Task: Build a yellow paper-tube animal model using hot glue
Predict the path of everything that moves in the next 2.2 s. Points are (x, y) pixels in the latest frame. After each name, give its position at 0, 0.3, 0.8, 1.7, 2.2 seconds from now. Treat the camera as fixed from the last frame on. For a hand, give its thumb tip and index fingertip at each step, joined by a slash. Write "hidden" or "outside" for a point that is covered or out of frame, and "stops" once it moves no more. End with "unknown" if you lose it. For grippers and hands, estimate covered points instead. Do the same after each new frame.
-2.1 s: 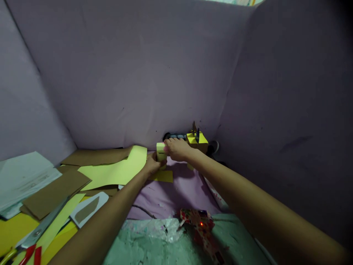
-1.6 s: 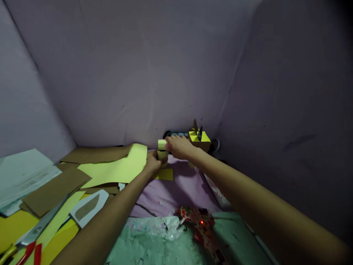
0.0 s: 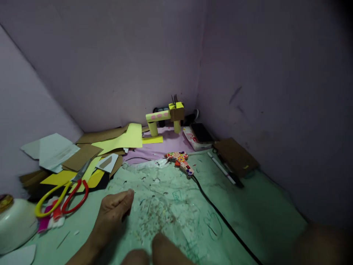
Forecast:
left hand: (132, 189)/(119, 214) (126, 189)/(126, 210) (130, 170)/(125, 177) (152, 126)/(151, 124) (151, 130)/(151, 125)

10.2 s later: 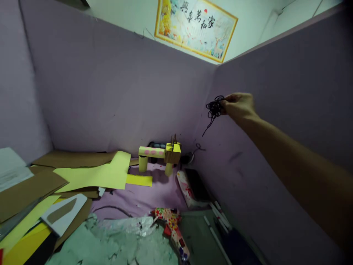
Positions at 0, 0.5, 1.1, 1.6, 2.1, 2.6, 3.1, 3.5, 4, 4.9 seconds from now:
bundle of black cord: (215, 108) hidden outside outside outside outside outside outside outside outside
colorful patterned hot glue gun: (170, 220) (170, 220) (170, 220) (176, 216) (173, 215) (177, 217) (176, 233) stops

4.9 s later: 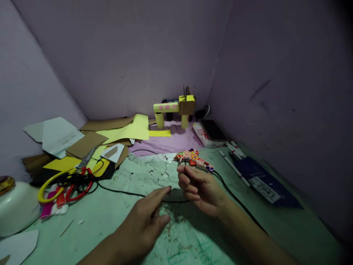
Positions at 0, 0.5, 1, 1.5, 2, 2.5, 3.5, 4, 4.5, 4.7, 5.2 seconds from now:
left hand: (164, 213)/(169, 187) (158, 204)/(159, 213) (152, 197)/(153, 207) (146, 189)/(146, 196) (148, 191)/(146, 199) (161, 182)/(161, 174) (174, 185)/(167, 194) (167, 183)/(162, 192) (169, 188)/(165, 192) (170, 186)/(165, 192) (171, 184)/(170, 189)
right hand: (186, 167)/(178, 170) (163, 192)/(164, 207) (161, 209)/(168, 222) (163, 201)/(163, 211) (176, 171)/(174, 176) (179, 170)/(173, 172) (170, 180)/(168, 181) (168, 184)/(161, 177) (165, 187)/(166, 183) (166, 186)/(168, 183) (163, 184)/(162, 180)

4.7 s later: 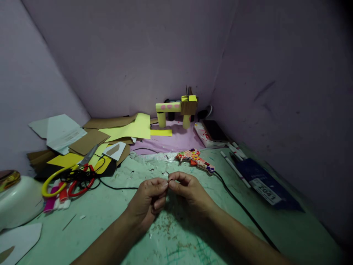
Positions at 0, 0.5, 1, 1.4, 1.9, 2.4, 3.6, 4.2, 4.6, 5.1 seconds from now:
left hand: (172, 184)/(166, 190) (173, 183)/(171, 187) (172, 184)/(170, 187) (173, 183)/(170, 191) (174, 184)/(171, 194) (172, 185)/(170, 191) (169, 190)/(168, 195) (164, 184)/(166, 177) (172, 193)/(173, 200) (162, 185)/(166, 195)
right hand: (168, 184)/(169, 182) (165, 183)/(163, 178) (166, 185)/(162, 178) (168, 182)/(167, 182) (178, 169)/(177, 173) (181, 167)/(181, 170) (185, 163)/(184, 164) (172, 182)/(169, 170) (167, 194)/(161, 179) (165, 188)/(161, 196)

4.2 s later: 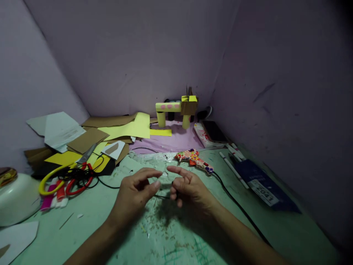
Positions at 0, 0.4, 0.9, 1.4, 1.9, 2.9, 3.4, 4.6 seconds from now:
left hand: (162, 184)/(164, 176) (170, 192)/(171, 199) (160, 185)/(164, 195) (163, 185)/(167, 190) (176, 193)/(178, 194) (157, 188)/(161, 194) (157, 186)/(161, 194) (169, 192)/(175, 198)
right hand: (171, 181)/(168, 170) (165, 193)/(160, 179) (164, 188)/(159, 195) (164, 191)/(164, 196) (174, 171)/(173, 173) (162, 189)/(161, 194) (162, 195)/(161, 198) (172, 173)/(170, 173)

